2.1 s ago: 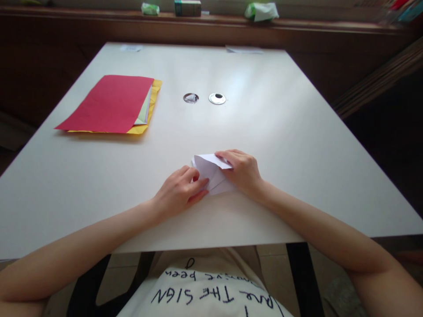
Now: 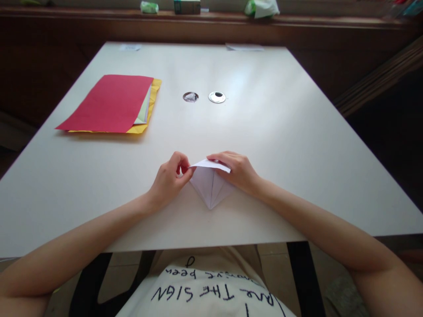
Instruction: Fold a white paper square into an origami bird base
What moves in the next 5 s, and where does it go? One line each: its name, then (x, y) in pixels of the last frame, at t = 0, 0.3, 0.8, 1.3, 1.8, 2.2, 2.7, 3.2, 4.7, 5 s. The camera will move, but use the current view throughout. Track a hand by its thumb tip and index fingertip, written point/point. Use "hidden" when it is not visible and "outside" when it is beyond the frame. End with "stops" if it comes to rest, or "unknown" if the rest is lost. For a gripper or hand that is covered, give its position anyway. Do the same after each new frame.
white folded origami paper: (211, 180) (211, 180) (209, 178) (206, 178) (209, 173) (210, 172) (210, 164) (215, 165) (219, 170) (220, 170)
left hand: (191, 169)/(187, 168) (193, 169)/(187, 169) (192, 163)/(187, 164) (191, 163)/(185, 156) (196, 178)/(195, 163) (193, 177)/(197, 173) (203, 183)/(205, 177) (207, 197)/(213, 183) (209, 211)/(215, 197) (209, 212)/(215, 196)
right hand: (215, 167)/(207, 160) (212, 170)/(205, 160) (217, 161)/(208, 159) (219, 163)/(210, 161) (223, 167)/(217, 158) (218, 172)/(230, 161) (216, 173)/(208, 175) (218, 170)/(214, 171) (217, 173)/(219, 175) (216, 173)/(220, 176)

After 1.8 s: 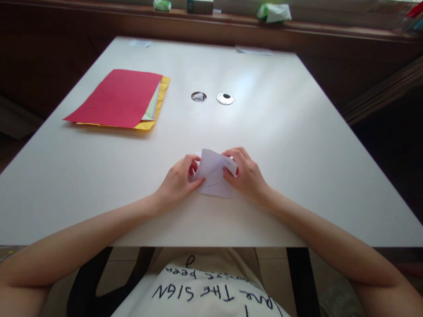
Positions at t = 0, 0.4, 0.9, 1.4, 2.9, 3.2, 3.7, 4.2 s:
white folded origami paper: (214, 173) (216, 173) (216, 165) (221, 166) (224, 171) stops
left hand: (201, 177)/(201, 163) (198, 177)/(202, 173) (208, 183)/(210, 177) (211, 197)/(218, 184) (212, 212)/(219, 197) stops
right hand: (228, 168)/(224, 159) (225, 173)/(239, 163) (221, 174)/(214, 175) (223, 171)/(220, 171) (221, 174)/(224, 176) (221, 174)/(224, 177) (221, 174)/(225, 178) (223, 175)/(227, 180)

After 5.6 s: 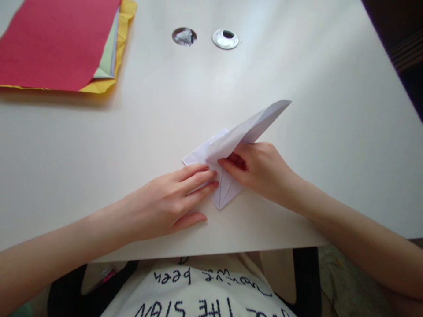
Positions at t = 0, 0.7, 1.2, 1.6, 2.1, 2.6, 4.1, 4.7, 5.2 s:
left hand: (206, 213)/(217, 186) (206, 213)/(220, 192) (206, 212)/(221, 192) (206, 214)/(213, 177) (201, 207)/(211, 178) (203, 205)/(210, 181) (213, 204)/(223, 182) stops
right hand: (224, 158)/(231, 165) (225, 158)/(236, 167) (227, 157)/(235, 167) (226, 158)/(237, 169) (227, 158)/(227, 162) (232, 152)/(233, 159) (231, 163)/(225, 158) (228, 155)/(230, 160) (229, 154)/(231, 159)

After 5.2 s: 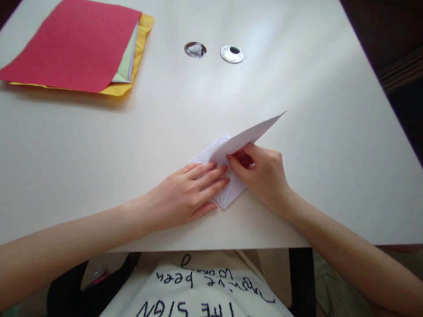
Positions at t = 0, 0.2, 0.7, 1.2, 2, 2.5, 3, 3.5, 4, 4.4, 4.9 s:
white folded origami paper: (226, 158) (226, 158) (227, 158) (227, 166) (224, 164) (222, 163) (221, 166) (216, 174) (212, 185) stops
left hand: (217, 204)/(226, 181) (217, 205)/(227, 181) (216, 207)/(228, 182) (212, 199)/(222, 174) (206, 219)/(227, 194) (207, 209)/(219, 189) (201, 175)/(209, 161) (206, 170)/(204, 160) (209, 172)/(216, 153) (203, 176)/(216, 156) (196, 169)/(213, 157)
right hand: (233, 157)/(234, 161) (233, 158)/(236, 161) (232, 157)/(234, 161) (231, 156)/(234, 161) (225, 178)/(232, 180) (224, 179)/(233, 181) (223, 179)/(229, 179) (217, 190)/(222, 191) (219, 193)/(220, 197) (219, 196)/(212, 195) (218, 196)/(212, 195)

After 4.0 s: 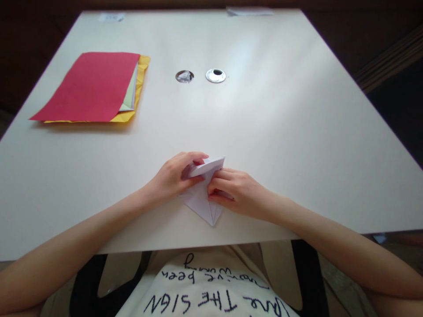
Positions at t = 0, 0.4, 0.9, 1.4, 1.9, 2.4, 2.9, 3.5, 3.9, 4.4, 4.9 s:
left hand: (202, 176)/(206, 159) (197, 180)/(206, 162) (190, 174)/(203, 163) (191, 172)/(200, 166) (192, 172)/(199, 172) (199, 171)/(199, 169) (199, 172)/(197, 173) (192, 179)/(199, 177) (198, 179)/(206, 174) (200, 177)/(208, 173) (199, 173)/(208, 175)
right hand: (211, 193)/(212, 196) (211, 196)/(206, 195) (210, 196)/(205, 195) (213, 197)/(208, 198) (212, 197)/(206, 200) (212, 198)/(205, 196) (212, 196)/(207, 196) (214, 200)/(215, 202) (213, 200)/(207, 197) (214, 198)/(208, 197) (224, 196)/(236, 202)

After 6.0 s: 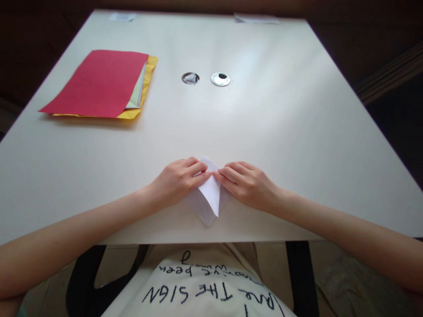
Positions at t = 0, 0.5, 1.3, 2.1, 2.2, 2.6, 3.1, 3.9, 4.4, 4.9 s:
white folded origami paper: (208, 190) (208, 190) (210, 191) (209, 191) (209, 191) (209, 191) (209, 191) (212, 202) (215, 210) (213, 206)
left hand: (203, 177)/(211, 174) (203, 177)/(210, 174) (204, 178)/(210, 175) (203, 178)/(219, 174) (204, 178)/(217, 174) (204, 177)/(218, 174) (198, 175)/(206, 175) (209, 181)/(209, 179) (207, 188)/(209, 183) (209, 182)/(209, 182)
right hand: (224, 179)/(217, 178) (224, 182)/(215, 181) (236, 186)/(221, 178) (237, 192)/(221, 186) (237, 190)/(222, 184) (238, 186)/(223, 180) (231, 185)/(223, 180) (211, 172)/(217, 182) (222, 174)/(220, 172) (221, 173)/(219, 171)

